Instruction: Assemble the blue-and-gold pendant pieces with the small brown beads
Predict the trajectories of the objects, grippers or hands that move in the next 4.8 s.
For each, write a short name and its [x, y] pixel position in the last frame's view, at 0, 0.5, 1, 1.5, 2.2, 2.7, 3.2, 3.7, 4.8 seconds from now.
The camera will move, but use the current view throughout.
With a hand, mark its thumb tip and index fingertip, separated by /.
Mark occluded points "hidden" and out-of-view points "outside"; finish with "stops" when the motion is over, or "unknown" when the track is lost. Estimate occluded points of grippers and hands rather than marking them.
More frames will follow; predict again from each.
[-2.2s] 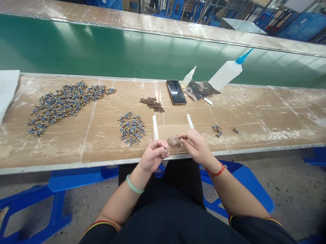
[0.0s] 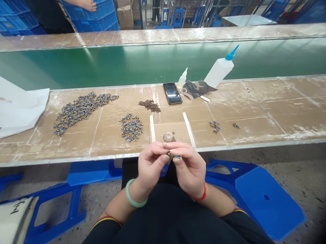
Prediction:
blue-and-gold pendant piece: [177, 157] [186, 158] [183, 154] [180, 152] [178, 146] [177, 141] [176, 141] [176, 135] [178, 135]
small brown bead: [170, 154] [179, 153] [177, 151] [175, 150] [173, 145] [172, 142] [174, 144] [174, 136] [177, 137]
left hand: [168, 156]/[168, 156] [176, 162]/[183, 154] [177, 162]/[179, 156] [175, 158]/[176, 152] [177, 155]/[175, 148] [173, 146]/[174, 142] [173, 143]/[175, 141] [170, 143]/[173, 138] [173, 150]/[177, 136]
right hand: [173, 157]/[167, 154] [182, 158]/[177, 154] [180, 156]/[177, 154] [177, 150]/[173, 150] [174, 145]/[172, 144] [172, 142]/[172, 140] [173, 140]/[173, 142] [181, 133]/[180, 137] [181, 137]/[183, 141]

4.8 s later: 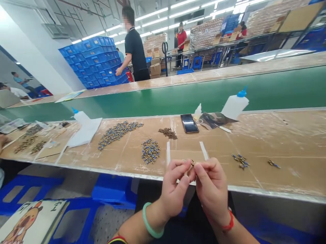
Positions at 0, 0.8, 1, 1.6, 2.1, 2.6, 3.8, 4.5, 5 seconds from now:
left hand: [187, 179]/[192, 164] [188, 176]/[188, 156] [188, 175]/[189, 155] [188, 177]/[189, 158] [189, 180]/[193, 161] [141, 162]/[141, 155] [144, 163]/[146, 163] [142, 156]/[141, 161] [144, 150]/[141, 153]
right hand: [196, 166]/[199, 171] [196, 156]/[201, 163] [197, 158]/[202, 165] [196, 160]/[200, 167] [197, 163]/[199, 169] [227, 165]/[226, 164] [234, 163]/[232, 162] [233, 161]/[232, 161] [238, 162]/[236, 161]

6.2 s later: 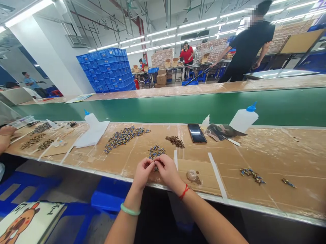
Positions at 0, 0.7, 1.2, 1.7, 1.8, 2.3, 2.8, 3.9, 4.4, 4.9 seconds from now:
blue-and-gold pendant piece: [154, 161] [160, 166] [166, 175] [171, 180] [171, 180] [184, 185] [223, 174] [210, 168] [219, 172] [225, 180]
left hand: [156, 161]/[153, 166] [161, 167]/[161, 173] [171, 175]/[170, 178] [172, 178]/[170, 188] [173, 178]/[171, 189] [181, 181]/[183, 190] [160, 140]/[161, 140] [156, 134]/[154, 137] [199, 193]/[207, 199] [209, 199]/[206, 203]
right hand: [155, 161]/[153, 164] [160, 164]/[160, 165] [169, 176]/[165, 176] [171, 179]/[170, 187] [171, 180]/[170, 187] [184, 185]/[181, 184] [219, 172]/[218, 173] [208, 169]/[206, 168] [218, 171]/[211, 166] [222, 177]/[215, 171]

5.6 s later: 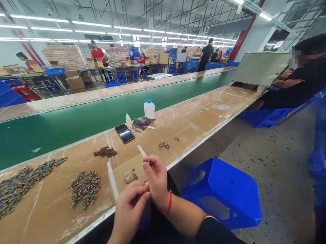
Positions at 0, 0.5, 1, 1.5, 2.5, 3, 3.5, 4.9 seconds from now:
blue-and-gold pendant piece: [147, 162] [144, 170] [155, 160] [151, 162] [131, 205] [131, 201] [130, 197] [128, 196]
small brown bead: hidden hidden [127, 188] [120, 189] [121, 189] hidden hidden hidden
left hand: [150, 189]/[151, 192] [157, 197]/[148, 201] [125, 191]/[130, 190] [115, 191]/[123, 193] [117, 191]/[126, 196] [121, 182]/[121, 185] [125, 178]/[125, 182] [118, 177]/[122, 184]
right hand: [144, 163]/[142, 161] [140, 170]/[138, 169] [152, 162]/[153, 158] [148, 164]/[148, 161] [131, 200]/[123, 209] [129, 200]/[124, 202] [130, 196]/[123, 198] [125, 196]/[121, 200]

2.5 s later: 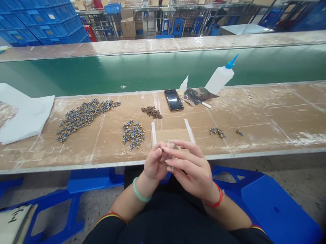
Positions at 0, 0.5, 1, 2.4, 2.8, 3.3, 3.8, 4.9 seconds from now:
blue-and-gold pendant piece: [171, 167] [169, 163] [167, 159] [167, 158] [165, 156] [162, 158] [161, 157] [189, 143]
small brown bead: [162, 150] hidden hidden hidden hidden hidden hidden [155, 149]
left hand: [161, 150]/[163, 156] [165, 144]/[161, 145] [169, 142]/[164, 145] [163, 138]/[160, 144] [161, 142]/[160, 147] [163, 143]/[159, 144] [162, 144]/[160, 146] [156, 149]/[158, 152]
right hand: [170, 163]/[164, 166] [166, 161]/[163, 161] [166, 158]/[162, 157] [165, 157]/[162, 158] [164, 155]/[161, 155] [163, 157]/[158, 157] [163, 157]/[157, 157] [188, 142]/[184, 141]

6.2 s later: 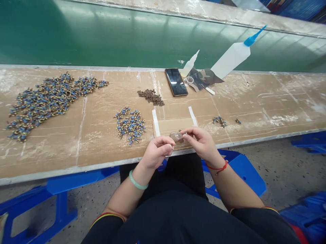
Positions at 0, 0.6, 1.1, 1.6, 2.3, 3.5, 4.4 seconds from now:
blue-and-gold pendant piece: [182, 134] [183, 135] [185, 134] [196, 143] [202, 161] [200, 166] [188, 159]
small brown bead: hidden hidden hidden [188, 144] [193, 162] hidden hidden
left hand: [173, 147]/[172, 147] [174, 147]/[174, 147] [174, 145]/[173, 145] [189, 151]/[185, 148] [197, 165]/[186, 162] [197, 169]/[200, 161] [190, 164]/[179, 153]
right hand: [182, 134]/[179, 135] [183, 135]/[180, 136] [186, 135]/[183, 134] [199, 141]/[192, 142] [202, 165]/[194, 159] [180, 166]/[186, 160] [183, 158]/[178, 152]

